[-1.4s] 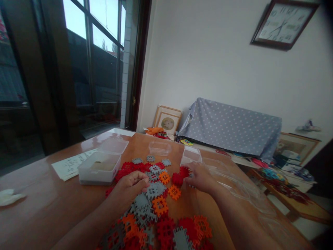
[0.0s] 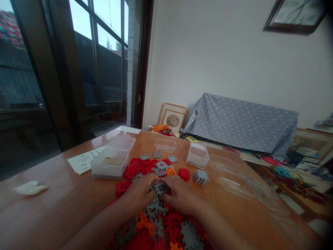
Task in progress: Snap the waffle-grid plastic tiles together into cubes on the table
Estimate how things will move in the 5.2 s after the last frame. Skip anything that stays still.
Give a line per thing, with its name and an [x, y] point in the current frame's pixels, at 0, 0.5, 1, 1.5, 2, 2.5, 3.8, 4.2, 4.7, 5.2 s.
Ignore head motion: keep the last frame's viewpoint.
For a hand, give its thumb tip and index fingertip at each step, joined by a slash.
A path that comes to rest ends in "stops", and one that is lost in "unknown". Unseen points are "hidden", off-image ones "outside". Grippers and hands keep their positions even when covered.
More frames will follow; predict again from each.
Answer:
gray window waffle tile: [160, 187] [168, 183] [198, 196] [193, 200] stops
solid gray waffle tile: hidden hidden hidden hidden hidden hidden [152, 178] [175, 194] [179, 200] [196, 185]
left hand: [152, 193]/[161, 183] [159, 184]/[162, 179] [160, 185]/[160, 186] [159, 187]/[160, 188] [154, 203]/[161, 189] [157, 204]/[161, 197] [155, 169]/[154, 173] [174, 188]/[174, 187] [177, 196]/[178, 193] [176, 187]/[175, 184]
right hand: [163, 199]/[158, 186] [178, 186]/[173, 183] [207, 203]/[199, 197] [206, 207]/[198, 203] [204, 211]/[198, 208] [201, 211]/[196, 208] [204, 212]/[198, 209] [192, 209]/[190, 188] [180, 213]/[178, 187] [197, 194]/[194, 176]

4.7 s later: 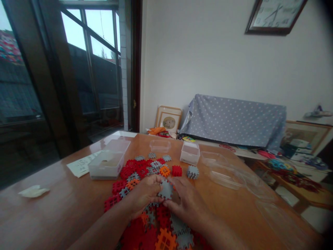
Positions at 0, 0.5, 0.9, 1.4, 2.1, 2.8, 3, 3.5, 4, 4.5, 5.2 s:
solid gray waffle tile: [165, 190] [184, 178] [195, 165] [193, 168] stops
pair of solid gray waffle tiles: [182, 231] [182, 231] [182, 231] [182, 231] [182, 231] [190, 199] [192, 197] [189, 197] [189, 204] [188, 211] [182, 209]
left hand: [165, 187]/[167, 185] [164, 179]/[165, 178] [160, 172]/[160, 174] [158, 170]/[158, 173] [161, 185]/[161, 183] [166, 211]/[173, 201] [168, 220]/[176, 203] [163, 218]/[173, 205] [168, 226]/[173, 198] [164, 225]/[173, 199] [164, 229]/[173, 199]
right hand: [168, 202]/[166, 180] [186, 186]/[183, 171] [198, 171]/[195, 162] [197, 173]/[194, 164] outside/[175, 201] [190, 205]/[180, 197] [195, 193]/[191, 189] [195, 190]/[191, 192] [194, 191]/[190, 190] [194, 197]/[193, 203] [183, 204]/[178, 194]

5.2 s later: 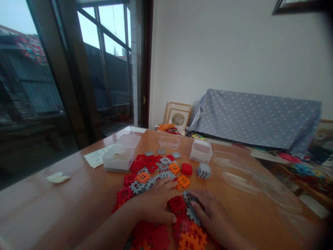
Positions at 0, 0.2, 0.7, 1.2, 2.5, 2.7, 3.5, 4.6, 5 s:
pair of solid gray waffle tiles: [192, 209] [192, 210] [199, 215] stops
red window waffle tile: [177, 205] [176, 205] [183, 192] [194, 198] [205, 191] [215, 191] [212, 193] stops
left hand: [174, 227]/[183, 197] [177, 223]/[183, 202] [182, 191]/[186, 194] [184, 206]/[195, 191] [178, 197]/[181, 191] [178, 198]/[181, 192] [179, 198]/[182, 193] [176, 195]/[178, 189] [175, 194]/[177, 189]
right hand: [193, 204]/[188, 193] [192, 204]/[186, 196] [197, 199]/[190, 194] [201, 195]/[199, 189] [211, 190]/[211, 187] [221, 190]/[219, 187] [218, 191]/[213, 185] [223, 196]/[217, 195] [206, 235]/[200, 211]

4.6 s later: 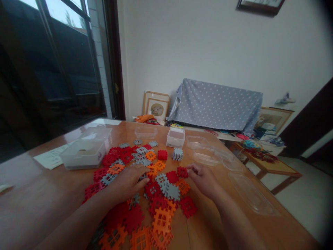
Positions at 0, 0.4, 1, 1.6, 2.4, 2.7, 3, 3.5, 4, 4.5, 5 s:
pair of solid gray waffle tiles: [171, 191] [171, 191] [168, 180] [164, 177] hidden hidden hidden hidden hidden hidden hidden
red window waffle tile: [153, 190] [153, 190] [148, 191] [141, 162] [154, 182] [156, 186] [154, 185] [153, 175] [159, 173] [158, 171] [157, 179]
left hand: [148, 179]/[151, 174] [148, 178]/[150, 173] [145, 198]/[154, 187] [143, 163]/[144, 165] [152, 177]/[156, 167] [151, 173]/[153, 167] [154, 181]/[155, 171] [149, 168]/[148, 164] [154, 177]/[155, 166] [155, 177]/[155, 166] [157, 178]/[154, 180]
right hand: [189, 171]/[185, 172] [174, 204]/[170, 187] [168, 184]/[163, 172] [166, 179]/[167, 167] [161, 188]/[157, 173] [162, 186]/[158, 174] [161, 184]/[157, 176] [157, 181]/[157, 183] [167, 171]/[164, 168] [164, 176]/[167, 165] [160, 178]/[158, 177]

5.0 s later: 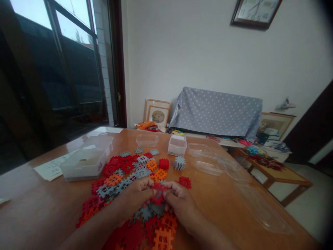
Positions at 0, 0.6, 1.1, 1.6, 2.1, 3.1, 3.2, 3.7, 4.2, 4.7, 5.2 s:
red window waffle tile: [159, 192] [163, 188] [164, 187] [175, 181] [186, 181] [185, 182] stops
solid red waffle tile: hidden hidden hidden hidden [173, 188] [173, 188] [173, 188] [173, 188] [169, 190] [165, 192] [160, 186]
left hand: [158, 190]/[155, 193] [157, 184]/[155, 187] [160, 187]/[157, 188] [161, 188]/[162, 187] [154, 177]/[154, 180] [152, 179]/[151, 181] [151, 181]/[152, 179] [147, 199]/[153, 185] [142, 199]/[153, 184] [146, 201]/[155, 195] [154, 181]/[157, 190]
right hand: [163, 191]/[160, 189] [161, 196]/[167, 178] [160, 198]/[167, 179] [174, 190]/[175, 173] [190, 188]/[186, 172] [187, 184]/[187, 171] [184, 187]/[180, 175] [176, 196]/[169, 190] unknown

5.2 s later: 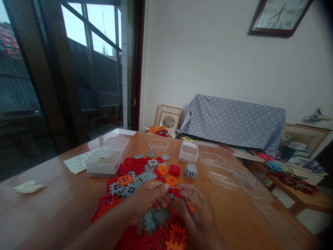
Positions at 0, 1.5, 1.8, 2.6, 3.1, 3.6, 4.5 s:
solid red waffle tile: [174, 192] [175, 172] [177, 165] [174, 168] stops
left hand: [168, 186]/[170, 196] [161, 178]/[161, 177] [150, 168]/[150, 170] [148, 166]/[149, 170] [149, 166]/[150, 170] [150, 168]/[151, 172] [156, 208]/[169, 201]
right hand: [184, 201]/[179, 196] [179, 181]/[179, 168] [180, 170]/[179, 162] [176, 175]/[176, 161] [176, 174]/[175, 164] [181, 168]/[181, 157] outside/[163, 222]

